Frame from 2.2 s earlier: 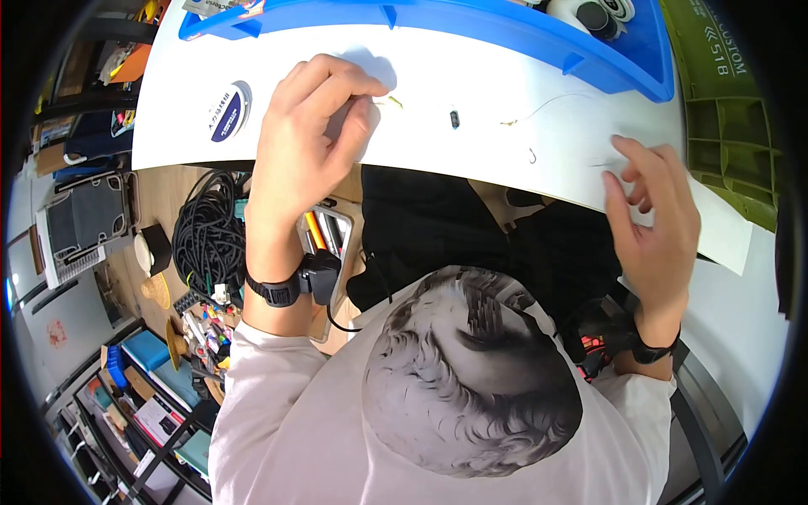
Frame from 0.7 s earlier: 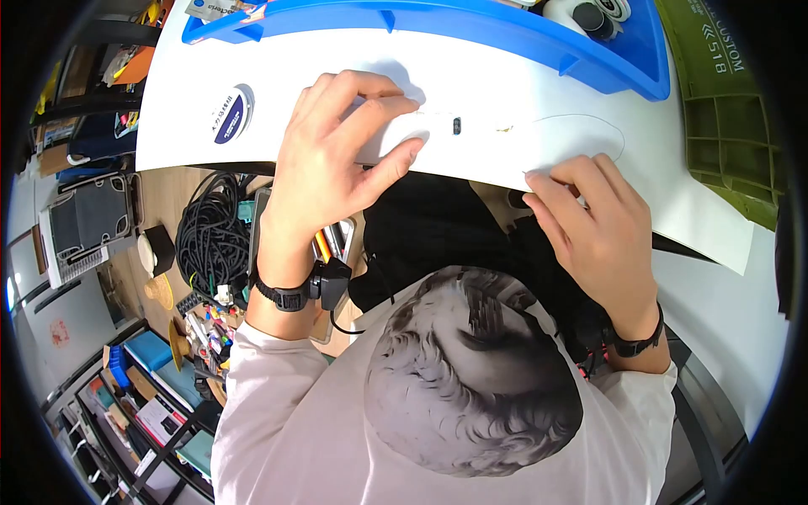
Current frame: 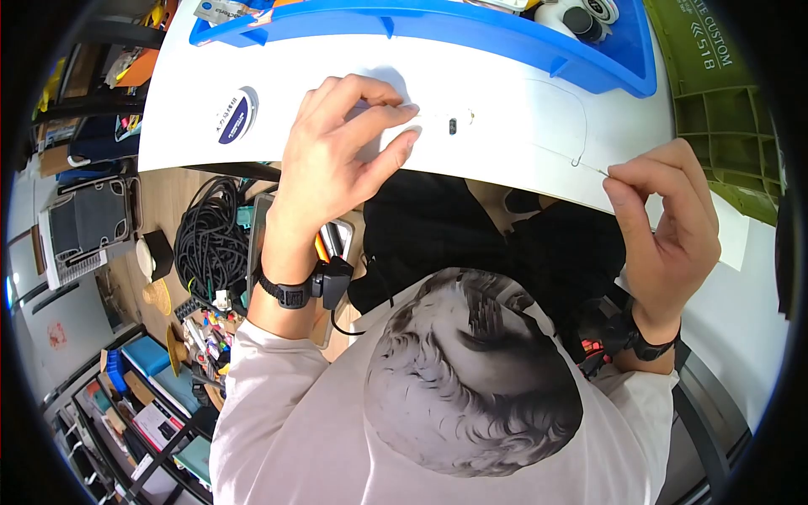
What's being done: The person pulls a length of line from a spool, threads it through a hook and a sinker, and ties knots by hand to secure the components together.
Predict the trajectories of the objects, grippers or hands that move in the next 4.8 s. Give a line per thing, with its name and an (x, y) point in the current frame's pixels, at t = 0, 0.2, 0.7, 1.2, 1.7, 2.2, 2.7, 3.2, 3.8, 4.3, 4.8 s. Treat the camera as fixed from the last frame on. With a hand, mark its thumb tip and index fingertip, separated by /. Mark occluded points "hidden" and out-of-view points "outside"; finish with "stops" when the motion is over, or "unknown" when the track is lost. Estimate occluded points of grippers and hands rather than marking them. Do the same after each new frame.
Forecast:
fishing line rig with dark sinker and hook: (453, 126) (453, 126) (452, 127) (453, 126) (453, 125) (454, 126) (453, 128) (433, 133) (424, 129) stops
left hand: (406, 139)/(406, 112) (419, 131)/(415, 95) (426, 135)/(432, 108) (418, 127)/(414, 108) (429, 128)/(430, 111) (427, 127)/(428, 111) (428, 128)/(426, 113) (419, 124)/(417, 111) (414, 124)/(409, 117) (411, 121)/(410, 114) (416, 117)/(410, 107)
right hand: (611, 180)/(618, 173) (608, 154)/(614, 143) (586, 134)/(585, 120) (560, 120)/(562, 113) (584, 106)/(588, 104) (611, 86)/(616, 86) (602, 92)/(603, 86) (596, 79)/(595, 75) (456, 131)/(459, 126) (439, 128)/(448, 125) (436, 134)/(443, 129)

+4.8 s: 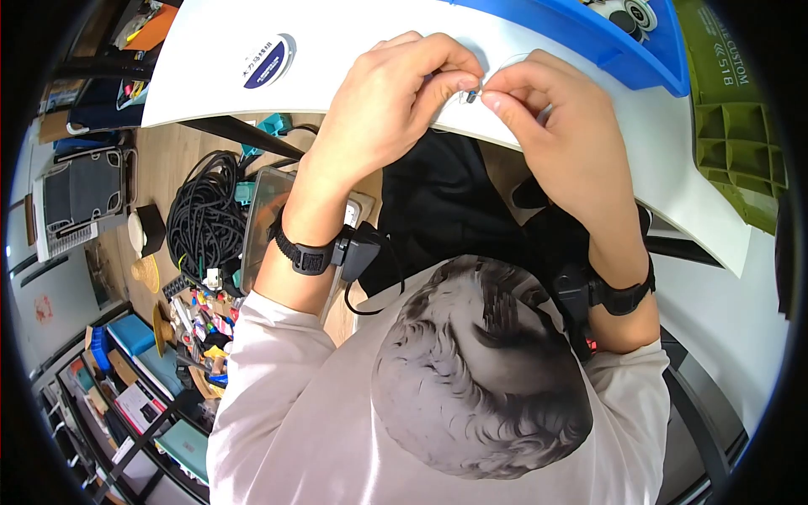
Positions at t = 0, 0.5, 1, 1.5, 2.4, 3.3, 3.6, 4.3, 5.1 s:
fishing line rig with dark sinker and hook: (472, 96) (470, 100) (462, 99) (461, 88) (457, 85) (520, 105) stops
left hand: (473, 79)/(467, 69) (467, 83)/(461, 72) (462, 84)/(455, 78) (441, 74)/(448, 56) (421, 75)/(422, 56) (404, 63)/(395, 24) (442, 70)/(443, 42) (487, 98)/(492, 83) (484, 105)/(486, 91)
right hand: (493, 98)/(498, 96) (484, 97)/(492, 93) (474, 101)/(492, 101) (472, 103)/(489, 106) (480, 99)/(490, 96) (618, 148)/(623, 146) (617, 150)/(622, 145) (566, 75)/(569, 67) (593, 117)/(576, 93)

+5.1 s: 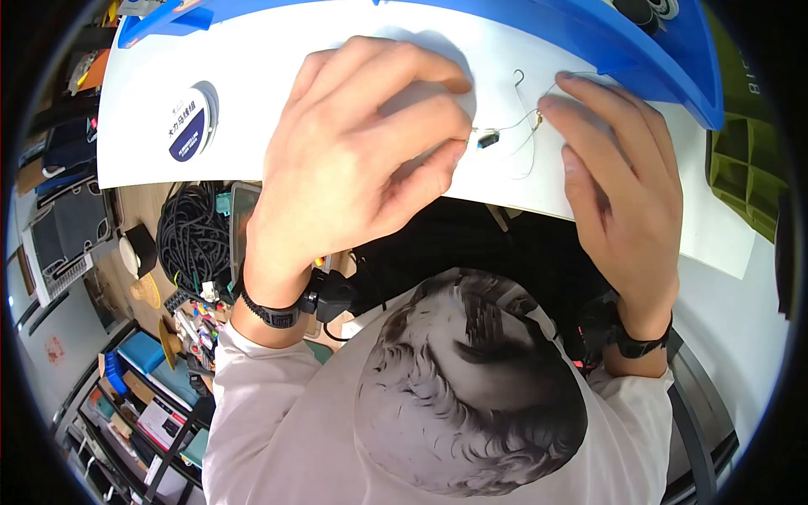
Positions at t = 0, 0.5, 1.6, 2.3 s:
left hand: (437, 148)/(437, 131) (437, 168)/(445, 145) (442, 141)/(447, 123) (447, 124)/(451, 108)
right hand: (588, 149)/(567, 117) (613, 170)/(601, 148) (557, 165)/(562, 155) (552, 178)/(553, 167)

